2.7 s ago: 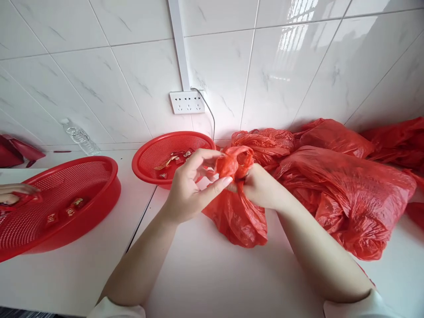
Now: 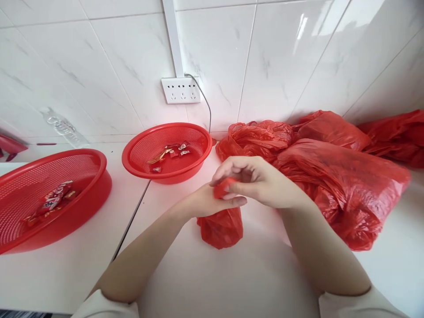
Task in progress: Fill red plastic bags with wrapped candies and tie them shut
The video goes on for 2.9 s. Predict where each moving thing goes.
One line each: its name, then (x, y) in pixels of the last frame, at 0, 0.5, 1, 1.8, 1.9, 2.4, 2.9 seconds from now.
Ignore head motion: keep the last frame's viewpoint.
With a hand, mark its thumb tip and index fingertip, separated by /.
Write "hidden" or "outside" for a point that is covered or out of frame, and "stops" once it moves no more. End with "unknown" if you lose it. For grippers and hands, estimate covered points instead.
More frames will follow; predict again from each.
small filled red plastic bag: (221, 221) (207, 215) (212, 197) (223, 193) (222, 197) (217, 194) (229, 194)
left hand: (238, 199)/(241, 188) (216, 167)/(221, 189) (217, 191)/(228, 178) (212, 174)/(220, 175) (212, 175)/(218, 176) (203, 174)/(181, 184) (203, 183)/(191, 192)
right hand: (227, 188)/(217, 183) (224, 172)/(228, 177) (228, 158)/(219, 161) (233, 164)/(227, 167) (238, 165)/(228, 169) (253, 167)/(245, 175) (258, 177)/(258, 182)

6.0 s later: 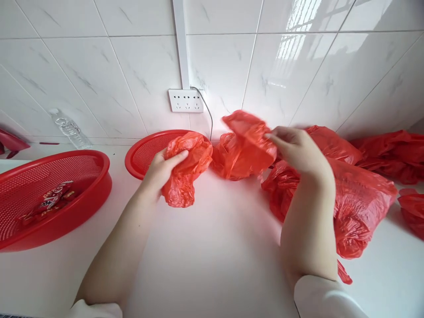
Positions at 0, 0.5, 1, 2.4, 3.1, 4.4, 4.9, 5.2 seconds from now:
red plastic bag with handles: (185, 166) (205, 164) (197, 170) (222, 178) (238, 157) (211, 202) (221, 200) (212, 197)
crumpled red plastic bag: (250, 141) (309, 141) stops
left hand: (192, 152)/(191, 149) (200, 166)/(201, 154) (194, 156)/(193, 158) unknown
right hand: (265, 137)/(270, 147) (241, 152)/(238, 157) (230, 154)/(235, 163) (236, 142)/(225, 164) (253, 135)/(239, 143) (234, 177)/(215, 163) (255, 184)/(278, 198) (221, 195)/(220, 197)

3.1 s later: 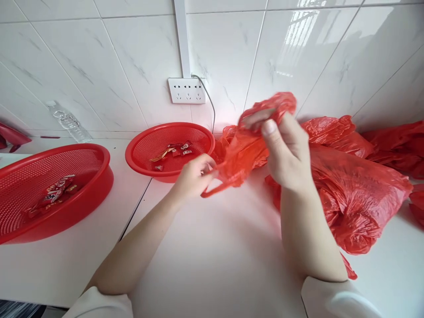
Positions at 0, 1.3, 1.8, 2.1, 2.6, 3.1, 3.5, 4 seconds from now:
red plastic bag with handles: (245, 148) (213, 198) (225, 195) (214, 191) (216, 211) (214, 219) (212, 211) (208, 220)
left hand: (218, 172)/(216, 170) (213, 202)/(223, 200) (213, 198)/(210, 196) (201, 205)/(205, 201) (193, 217)/(209, 201) (200, 219)/(209, 202) (193, 224)/(210, 199) (198, 224)/(202, 188)
right hand: (263, 125)/(245, 134) (237, 171)/(217, 156) (261, 179)/(286, 193) (223, 189)/(222, 191) (230, 218)/(217, 211) (232, 212)/(219, 209) (227, 221)/(219, 183) (224, 226)/(209, 193)

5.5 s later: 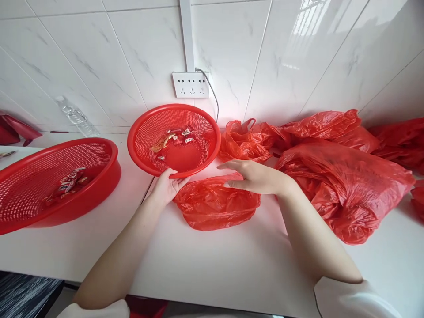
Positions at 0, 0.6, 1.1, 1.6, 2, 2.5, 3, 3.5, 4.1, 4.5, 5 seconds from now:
small red plastic colander: (174, 141) (192, 133) (191, 134) (191, 133) (200, 132) (195, 132) (195, 132) (197, 131) (197, 131) (197, 131) (200, 131)
small white wrapped candy: (189, 140) (214, 173) (216, 173) (224, 195) hidden hidden hidden hidden hidden hidden hidden
dark red and white candy packet: hidden hidden hidden hidden (215, 168) (218, 172) (215, 167) (217, 167) (214, 177) (223, 200) (223, 200)
left hand: (178, 172)/(180, 167) (191, 185)/(197, 176) (190, 184)/(197, 175) (191, 184)/(198, 176) (195, 187)/(200, 181) (191, 184)/(195, 174) (191, 184)/(196, 175) (191, 184)/(196, 176) (191, 184)/(197, 177) stops
right hand: (228, 183)/(217, 166) (225, 177)/(219, 173) (217, 178)/(213, 176) (221, 178)/(221, 184) (216, 182)/(214, 167) (220, 176)/(213, 171) (222, 170)/(218, 165) (222, 171)/(218, 158) (221, 174)/(217, 166) (219, 183)/(219, 186) (212, 194)/(208, 180)

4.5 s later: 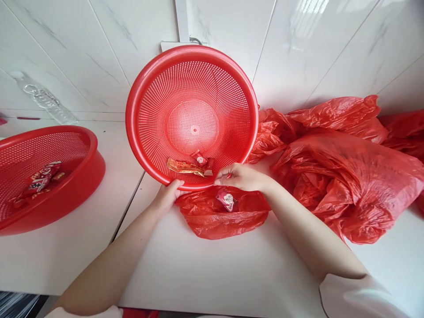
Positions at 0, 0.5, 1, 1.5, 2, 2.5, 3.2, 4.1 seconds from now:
slim red wrapped candy: (209, 170) (211, 174) (218, 164) (216, 161) (215, 167) (217, 178) (240, 208) (240, 208)
red candy with round white label: (199, 159) (199, 159) (199, 159) (199, 159) (199, 159) (199, 159) (199, 159) (210, 168)
right hand: (218, 180)/(218, 183) (210, 192)/(205, 177) (225, 168)/(220, 162) (223, 165)/(220, 155) (219, 168)/(214, 157) (219, 186)/(213, 179) unknown

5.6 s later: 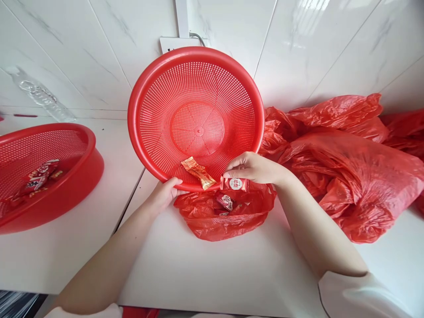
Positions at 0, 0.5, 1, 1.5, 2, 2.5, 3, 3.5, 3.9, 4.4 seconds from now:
small red plastic colander: (196, 119) (196, 120) (195, 122) (198, 121) (198, 120) (200, 118) (199, 119) (199, 119) (208, 117) (206, 117)
red candy with round white label: (235, 184) (235, 197) (235, 197) (235, 197) (235, 197) (235, 197) (235, 197) (235, 197) hidden hidden
long gold wrapped candy: (198, 173) (199, 174) (202, 164) (215, 180) (215, 178) (222, 179) (226, 184) (233, 206) stops
left hand: (184, 179)/(189, 171) (185, 180)/(192, 170) (184, 180)/(192, 169) (185, 181)/(192, 173) (185, 181)/(191, 172) (185, 181)/(191, 173) (186, 181)/(191, 171) (186, 181)/(191, 173) (189, 183)/(194, 175) (189, 184)/(193, 178)
right hand: (226, 178)/(224, 182) (213, 200)/(201, 171) (217, 161)/(215, 164) (221, 171)/(221, 166) (225, 171)/(221, 166) (227, 165)/(219, 161) (225, 167)/(218, 164) (222, 180)/(221, 183) (205, 183)/(200, 168) (212, 182)/(202, 176)

